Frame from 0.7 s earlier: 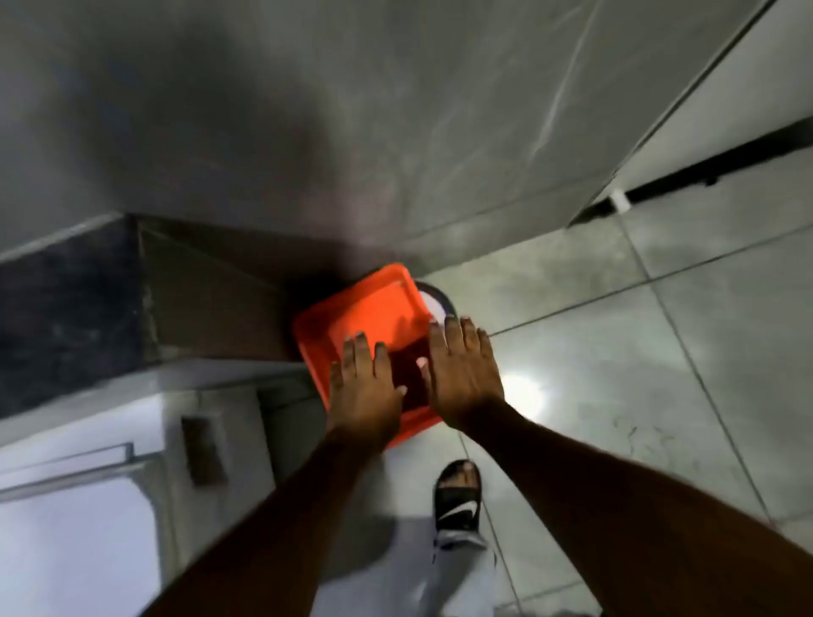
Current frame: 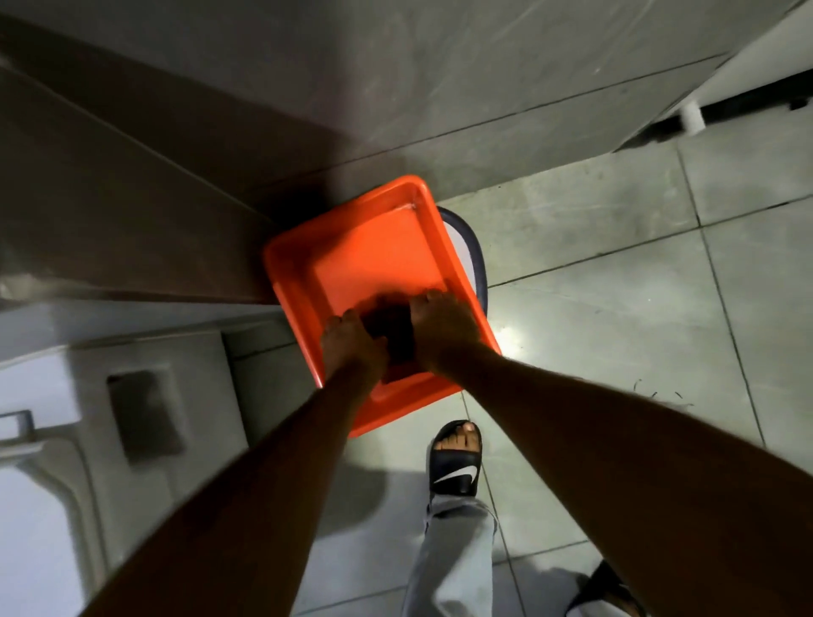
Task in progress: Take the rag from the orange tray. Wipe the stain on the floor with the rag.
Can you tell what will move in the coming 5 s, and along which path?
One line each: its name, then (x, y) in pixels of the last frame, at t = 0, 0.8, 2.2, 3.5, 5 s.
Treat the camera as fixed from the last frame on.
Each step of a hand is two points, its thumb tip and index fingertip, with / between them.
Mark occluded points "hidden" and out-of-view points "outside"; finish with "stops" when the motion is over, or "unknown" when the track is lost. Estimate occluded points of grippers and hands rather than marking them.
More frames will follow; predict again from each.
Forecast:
dark red rag: (395, 336) (742, 449) (701, 447) (663, 401) (746, 471)
left hand: (381, 340)/(355, 322) (740, 455)/(724, 421) (569, 424)/(594, 364) stops
right hand: (400, 328)/(410, 308) (778, 474)/(773, 443) (670, 452)/(685, 425) (627, 410)/(648, 378) (708, 466)/(736, 447)

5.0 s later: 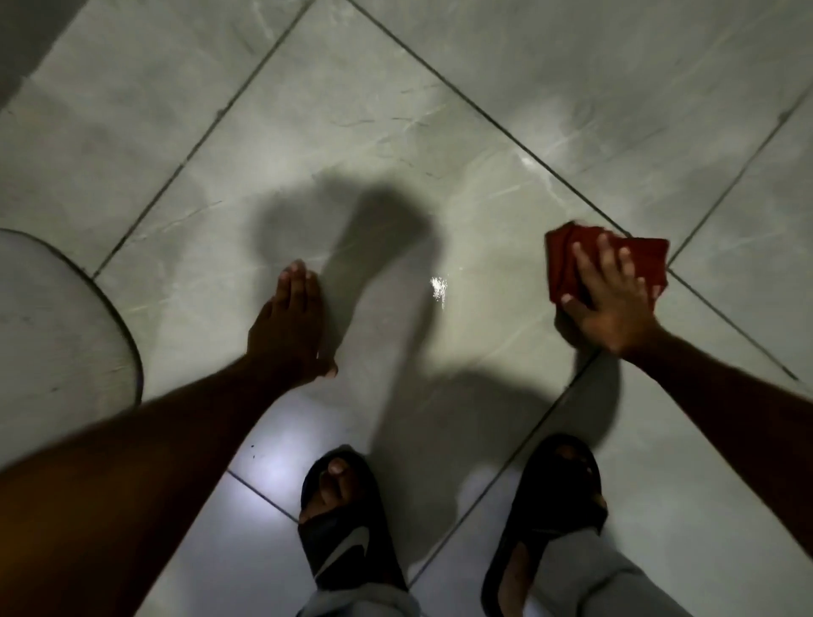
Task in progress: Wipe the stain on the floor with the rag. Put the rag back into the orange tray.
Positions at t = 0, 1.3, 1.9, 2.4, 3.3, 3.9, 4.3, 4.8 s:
dark red rag: (605, 268) (521, 365) (335, 202) (345, 199) (465, 373) (462, 405) (200, 517) outside
left hand: (339, 371)/(307, 270) (340, 369)/(307, 267) (340, 368)/(304, 267) (336, 371)/(303, 268) (346, 360)/(322, 297) (434, 418)/(418, 389) outside/(94, 462) outside
right hand: (559, 296)/(575, 246) (472, 396)/(487, 346) (314, 255)/(283, 213) (327, 247)/(302, 208) (457, 388)/(461, 337) (509, 405)/(504, 389) (261, 515)/(294, 399) outside

